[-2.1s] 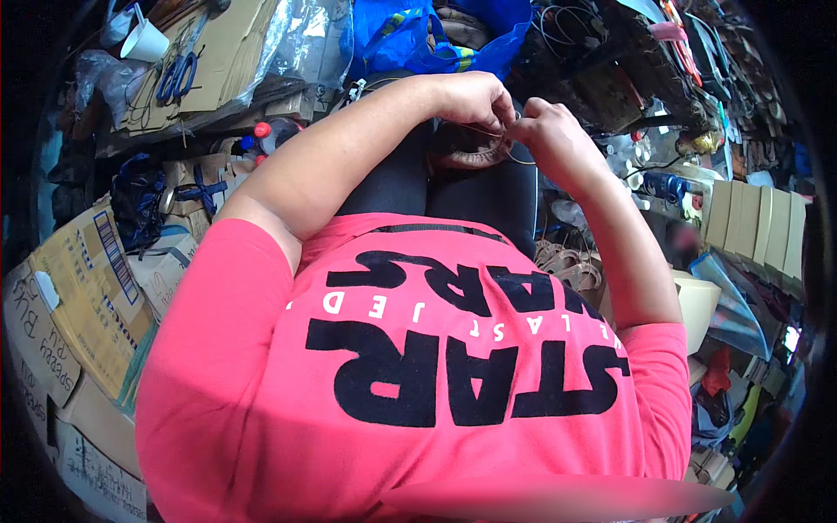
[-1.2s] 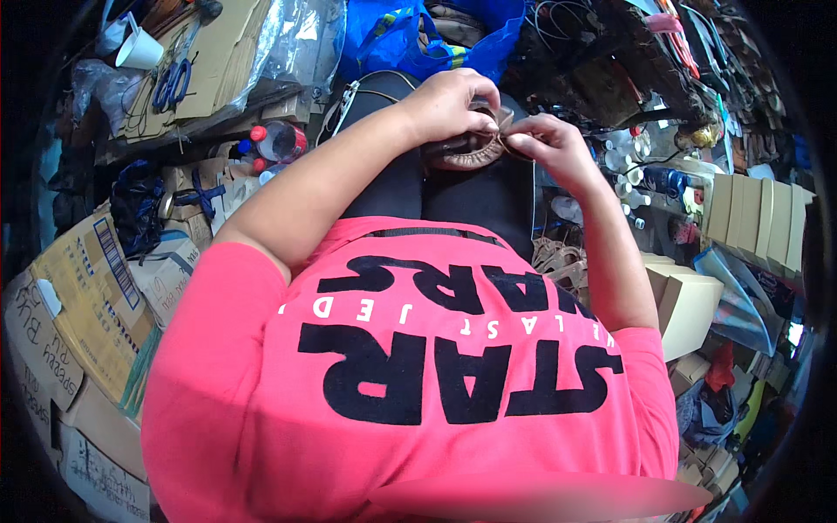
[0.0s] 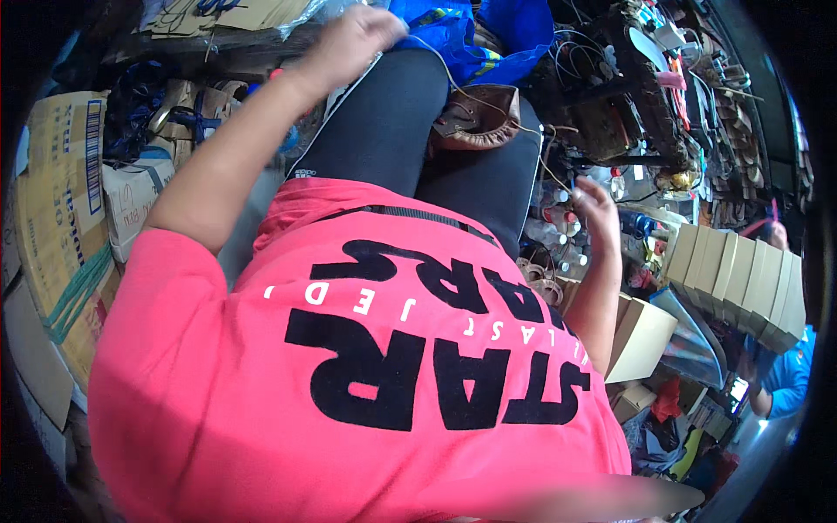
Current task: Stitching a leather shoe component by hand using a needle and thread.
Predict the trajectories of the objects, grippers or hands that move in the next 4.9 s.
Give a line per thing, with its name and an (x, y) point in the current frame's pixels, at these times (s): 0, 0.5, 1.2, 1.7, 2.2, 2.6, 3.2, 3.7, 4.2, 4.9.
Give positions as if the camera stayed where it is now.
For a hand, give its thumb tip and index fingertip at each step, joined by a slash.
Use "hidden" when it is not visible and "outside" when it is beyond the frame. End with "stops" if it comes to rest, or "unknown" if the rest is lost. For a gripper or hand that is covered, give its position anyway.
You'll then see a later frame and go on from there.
brown leather shoe upper: (476, 116) (492, 126) (486, 151) (481, 150) (482, 142) stops
tan stitching thread: (513, 122) (520, 134) (507, 150) (520, 162) (518, 142) (515, 141) (514, 144) (501, 142) (504, 145) (505, 148)
dark-handled stitching awl: hidden (550, 89) hidden hidden (528, 161) (525, 159) (523, 161) (523, 158) (515, 166) (520, 158)
left hand: (409, 32)/(399, 38) (470, 160)/(478, 138) (485, 151)/(487, 136) (513, 145)/(508, 138) (509, 137)/(516, 138) (500, 137)/(515, 142) (507, 144)/(514, 145) (481, 112)/(506, 118) (470, 128)/(480, 124) (479, 129)/(494, 130)
right hand: (578, 184)/(580, 173) (553, 79)/(539, 72) (508, 151)/(510, 156) (536, 177)/(541, 184) (532, 166)/(527, 156) (521, 165)/(521, 154) (524, 165)/(519, 156) (519, 164)/(517, 152) (516, 177)/(513, 155) (528, 164)/(515, 150)

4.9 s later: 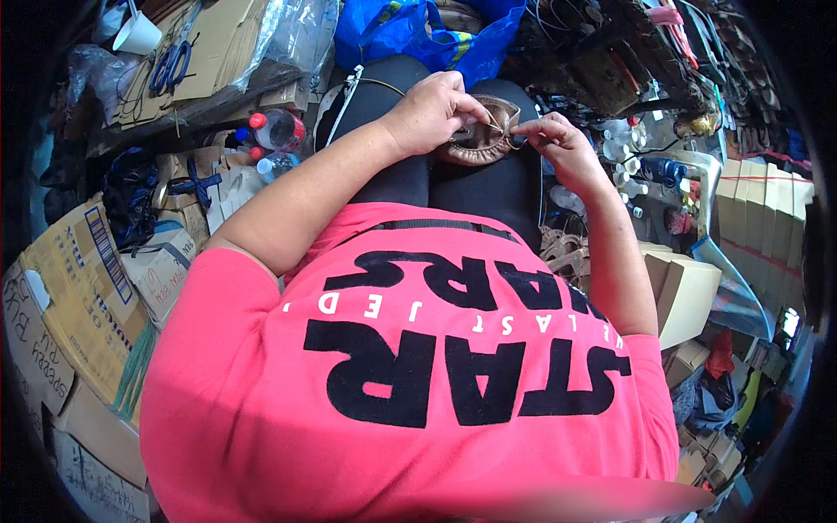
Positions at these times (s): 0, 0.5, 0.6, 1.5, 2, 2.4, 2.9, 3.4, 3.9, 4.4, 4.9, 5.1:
brown leather shoe upper: (479, 133) (477, 137) (481, 137) (481, 134) (492, 137) (478, 129) (466, 117) (466, 117) (466, 117) (474, 130) stops
tan stitching thread: (504, 132) (504, 133) (506, 133) (509, 132) (525, 132) (502, 123) (480, 85) (499, 124) (501, 124) stops
dark-handled stitching awl: (523, 139) (522, 140) (522, 142) (532, 136) (571, 106) hidden hidden hidden hidden (550, 116) (543, 119) (539, 123)
left hand: (471, 119)/(487, 117) (482, 125)/(499, 123) (476, 127)/(495, 122) (476, 123)/(474, 118) (495, 127)/(490, 122) (457, 125)/(459, 120) (518, 149)/(508, 160) (144, 77)/(136, 75) (415, 112)/(405, 107) (482, 108)/(488, 83) (502, 118)/(500, 110) (502, 121)/(504, 118)
right hand: (534, 143)/(516, 131) (526, 147)/(513, 132) (524, 149)/(514, 132) (531, 142)/(536, 139) (571, 111)/(574, 104) (538, 138)/(532, 134) (532, 71)/(518, 84) (646, 227)/(652, 215) (565, 140)/(561, 146) (561, 129)/(554, 113) (530, 128)/(525, 121) (525, 133)/(521, 125)

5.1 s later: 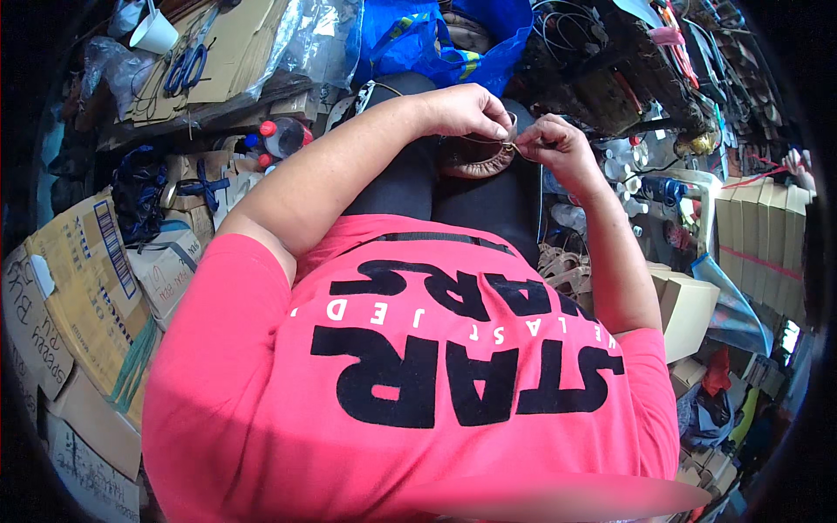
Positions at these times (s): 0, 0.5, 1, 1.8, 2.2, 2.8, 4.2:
tan stitching thread: (509, 144) (510, 145) (501, 148) (512, 133) (506, 136) (446, 117) (515, 138)
dark-handled stitching awl: (540, 143) (527, 154) hidden hidden hidden hidden hidden
left hand: (504, 140)/(507, 137) (499, 149)/(511, 146) (495, 140)/(505, 135) (448, 73)/(442, 93) (425, 45)/(405, 83) (468, 170)/(471, 154) (503, 137)/(515, 137)
right hand: (526, 152)/(523, 144) (534, 160)/(524, 155) (526, 157)/(518, 148) (572, 119)/(556, 129) (591, 119)/(586, 152) (511, 133)/(517, 120) (538, 163)/(530, 150)

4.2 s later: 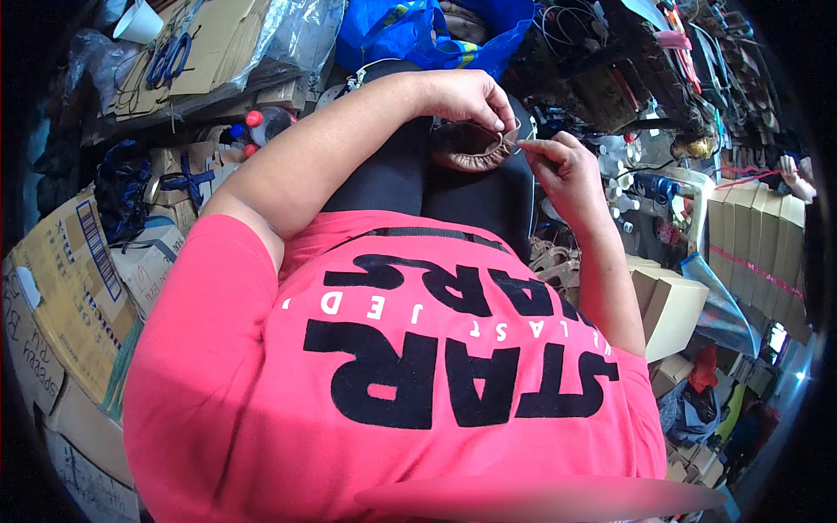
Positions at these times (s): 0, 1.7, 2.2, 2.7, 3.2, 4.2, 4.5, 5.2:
left hand: (498, 132)/(510, 131) (505, 136)/(513, 136) (503, 136)/(511, 134) (500, 139)/(509, 138) (498, 140)/(511, 138) (473, 131)/(483, 125) (466, 129)/(476, 124) (468, 132)/(481, 132)

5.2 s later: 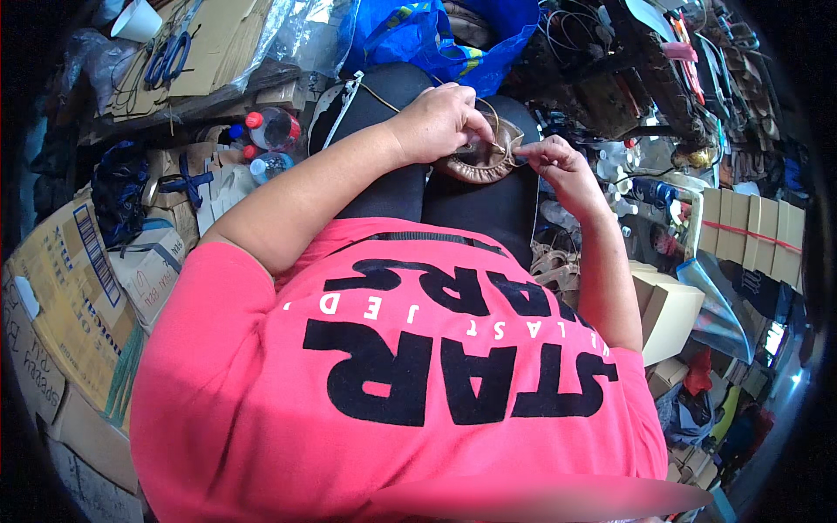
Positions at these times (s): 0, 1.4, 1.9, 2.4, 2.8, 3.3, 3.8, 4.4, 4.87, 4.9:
tan stitching thread: (502, 149) (509, 151) (506, 141) (507, 147) (525, 153) (504, 134) (516, 134) (496, 135) (493, 130) (491, 129)
dark-handled stitching awl: (523, 160) (524, 160) (521, 153) (529, 153) (536, 144) (546, 131) (557, 116) hidden hidden hidden
left hand: (472, 139)/(484, 139) (483, 143)/(500, 146) (492, 146)/(495, 139) (482, 135)/(479, 128) (496, 148)/(494, 143) (475, 143)/(479, 140) (491, 126)/(485, 117) (437, 143)/(444, 137) (435, 153)/(443, 145) (437, 154)/(445, 146)
right hand: (532, 164)/(518, 153) (526, 166)/(514, 155) (516, 160)/(512, 147) (525, 156)/(525, 152) (566, 154)/(567, 152) (524, 158)/(523, 155) (611, 101)/(594, 95) (553, 159)/(546, 150) (523, 96)/(524, 100) (510, 99)/(517, 104)

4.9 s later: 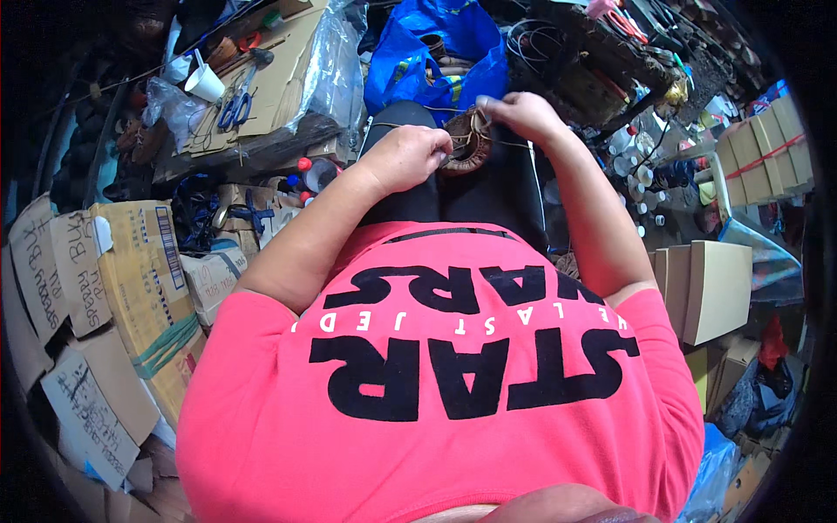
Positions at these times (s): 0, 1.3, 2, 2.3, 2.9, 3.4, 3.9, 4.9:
brown leather shoe upper: (466, 144) (466, 144) (466, 144) (466, 144) (466, 144) (466, 144) (466, 144) (491, 143)
tan stitching thread: (479, 129) (507, 129) (508, 127) (508, 131) (495, 157) (496, 136) (508, 139) (521, 138)
left hand: (438, 155)/(445, 149) (371, 62)/(371, 73) (194, 82)/(190, 81) (389, 120)/(395, 94) (465, 165)/(462, 154) (373, 112)/(370, 118) (323, 113)/(324, 115) (516, 139)/(513, 139)
right hand: (486, 103)/(500, 110) (664, 173)/(644, 173) (678, 264)/(683, 272) (580, 161)/(581, 141) (513, 155)/(521, 162) (515, 143)/(515, 151) (600, 176)/(596, 184) (528, 148)/(527, 141)

